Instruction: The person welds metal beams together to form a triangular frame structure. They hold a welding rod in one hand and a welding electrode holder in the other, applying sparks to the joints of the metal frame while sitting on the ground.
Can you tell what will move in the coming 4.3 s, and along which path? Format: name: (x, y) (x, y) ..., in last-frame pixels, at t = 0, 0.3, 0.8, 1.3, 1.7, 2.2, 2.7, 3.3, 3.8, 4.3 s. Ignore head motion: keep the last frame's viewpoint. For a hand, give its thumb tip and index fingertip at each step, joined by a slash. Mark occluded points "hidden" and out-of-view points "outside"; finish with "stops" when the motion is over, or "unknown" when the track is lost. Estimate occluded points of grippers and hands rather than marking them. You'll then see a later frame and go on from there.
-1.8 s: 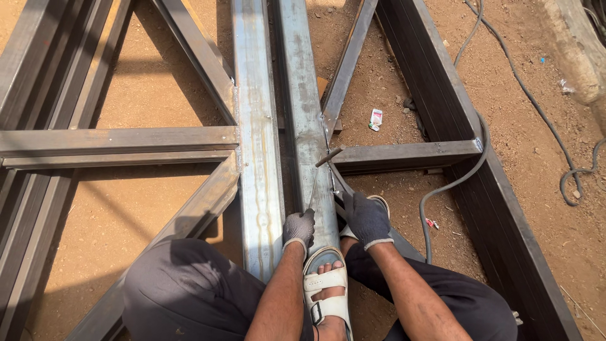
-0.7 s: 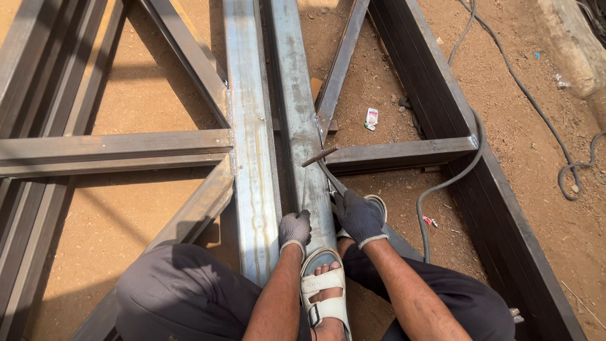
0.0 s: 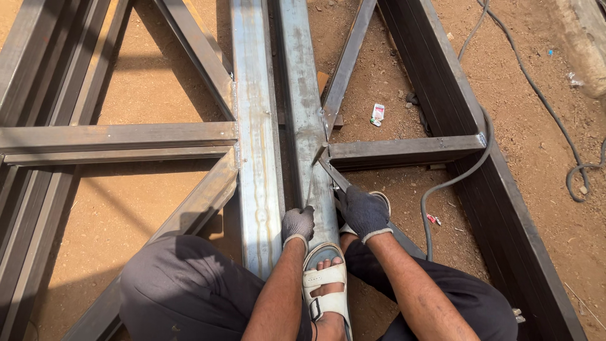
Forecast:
T-shaped metal chipping hammer: (329, 169) (324, 167) (326, 159) (331, 154) (332, 158) (258, 161) (238, 160) stops
thin welding rod: (310, 187) (306, 187) (305, 183) (307, 187) (309, 184) (247, 138) hidden hidden (329, 173) (327, 172)
welding electrode holder with cable: (518, 315) (518, 315) (518, 315) (518, 315) (518, 315) (518, 315) (518, 315) (503, 311) (567, 169) (404, 183)
left hand: (310, 209)/(312, 222) (310, 210)/(312, 222) (311, 213)/(312, 226) (312, 214)/(312, 226) (312, 210)/(312, 223) (269, 177)/(272, 172) (289, 191)/(292, 191) (318, 201)/(323, 204) (328, 199)/(330, 205) (329, 204)/(331, 209)
right hand: (338, 194)/(351, 201) (336, 196)/(347, 202) (336, 194)/(347, 198) (336, 189)/(346, 194) (339, 183)/(350, 190) (258, 208)/(267, 214) (451, 176)/(459, 175) (484, 280)/(472, 282) (518, 210)/(533, 206) (403, 226)/(429, 205)

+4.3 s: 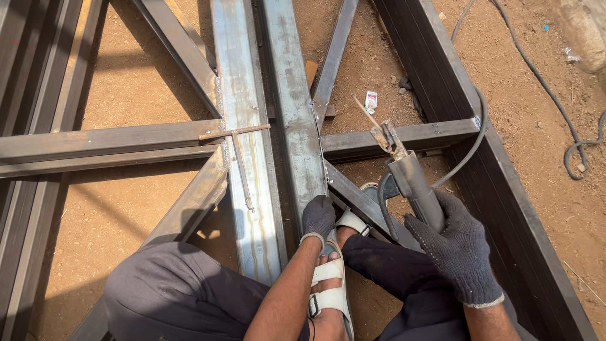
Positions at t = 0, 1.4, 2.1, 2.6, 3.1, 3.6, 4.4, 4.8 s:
welding electrode holder with cable: (410, 178) (341, 170) (340, 167) (336, 165) (336, 165) (333, 165) stops
right hand: (406, 220)/(432, 197) (348, 191)/(365, 190) (349, 189)/(363, 185) (347, 187)/(361, 184) stops

